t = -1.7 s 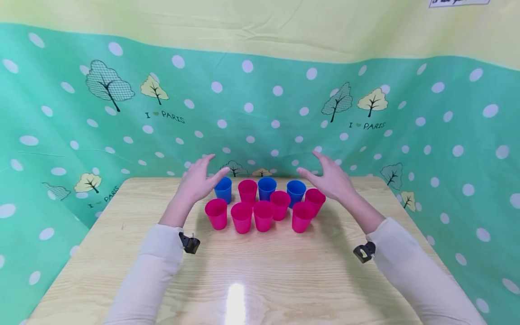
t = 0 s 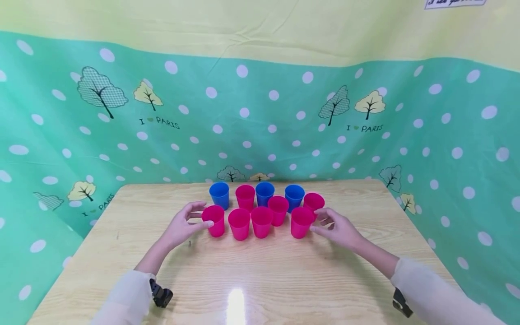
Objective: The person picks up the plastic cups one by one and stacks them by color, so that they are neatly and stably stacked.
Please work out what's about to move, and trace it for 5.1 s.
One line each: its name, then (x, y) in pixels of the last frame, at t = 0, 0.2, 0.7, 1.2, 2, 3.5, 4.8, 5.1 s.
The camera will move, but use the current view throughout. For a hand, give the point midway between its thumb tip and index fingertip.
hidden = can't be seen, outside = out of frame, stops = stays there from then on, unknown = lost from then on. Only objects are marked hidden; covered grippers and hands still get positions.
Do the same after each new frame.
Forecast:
pink plastic cup: (214, 220) (214, 220) (214, 221) (214, 220) (208, 216) (212, 223) (254, 224) (263, 224)
pink plastic cup: (301, 223) (301, 223) (301, 223) (301, 222) (300, 222) (290, 252) stops
left hand: (204, 214) (206, 218) (209, 222) (212, 220) (207, 215) (211, 223) (254, 223) (265, 225)
right hand: (311, 223) (310, 226) (303, 228) (298, 224) (297, 221) (286, 252) stops

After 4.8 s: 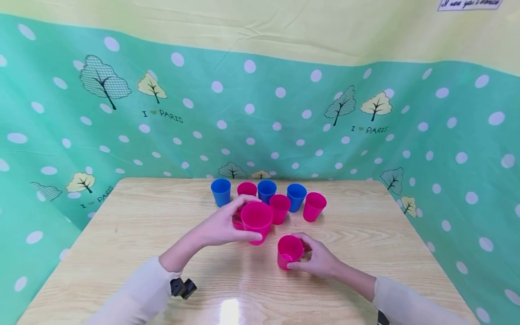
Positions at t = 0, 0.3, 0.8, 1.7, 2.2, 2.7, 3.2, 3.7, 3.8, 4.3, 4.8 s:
pink plastic cup: (257, 221) (266, 222) (288, 232) (295, 244) (291, 247) stops
pink plastic cup: (289, 252) (290, 252) (288, 259) (286, 265) (288, 265) (288, 266) (288, 267) (286, 262) stops
left hand: (257, 220) (268, 223) (288, 233) (295, 245) (291, 250) (291, 251) (291, 251) (275, 243) (270, 239) (238, 220) (228, 216)

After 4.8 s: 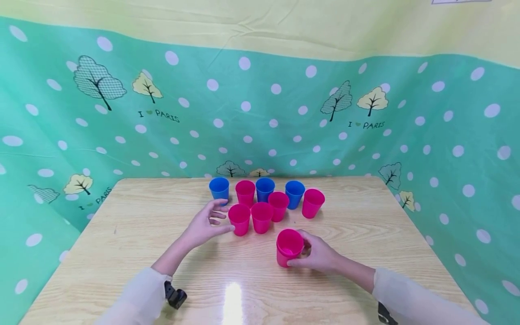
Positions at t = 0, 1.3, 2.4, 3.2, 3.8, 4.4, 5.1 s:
pink plastic cup: (240, 219) (235, 216) (241, 212) (265, 210) (285, 223) (287, 230) (287, 238)
left hand: (226, 215) (235, 213) (242, 209) (267, 208) (286, 223) (289, 231) (286, 239)

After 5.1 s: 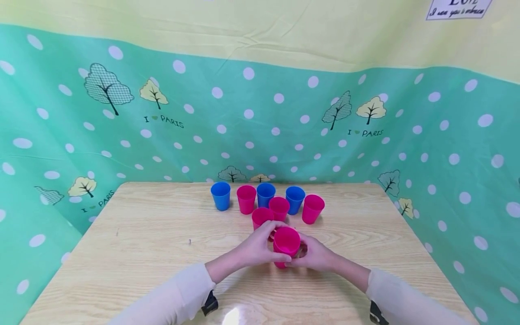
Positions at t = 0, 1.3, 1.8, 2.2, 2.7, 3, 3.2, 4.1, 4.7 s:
left hand: (286, 244) (259, 226) (251, 222) (254, 222) (261, 221) (261, 221) (259, 220) (257, 213) (267, 209)

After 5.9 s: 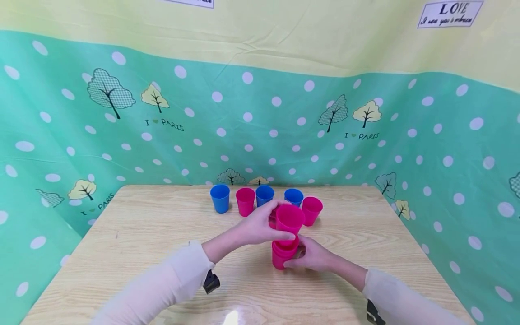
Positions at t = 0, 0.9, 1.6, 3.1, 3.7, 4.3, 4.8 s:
pink plastic cup: (289, 222) (287, 237) stops
left hand: (289, 222) (287, 239) (286, 240) (268, 214) (273, 211) stops

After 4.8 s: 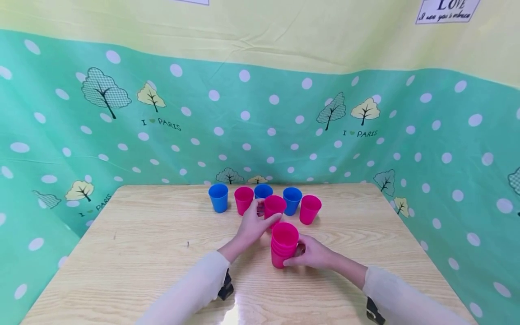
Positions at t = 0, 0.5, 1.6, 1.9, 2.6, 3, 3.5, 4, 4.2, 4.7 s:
pink plastic cup: (275, 208) (274, 207) (280, 202) (278, 199) (285, 203) (288, 213) (289, 225) (288, 232) stops
left hand: (271, 208) (270, 204) (276, 199) (274, 195) (280, 200) (284, 210) (285, 223) (284, 231) stops

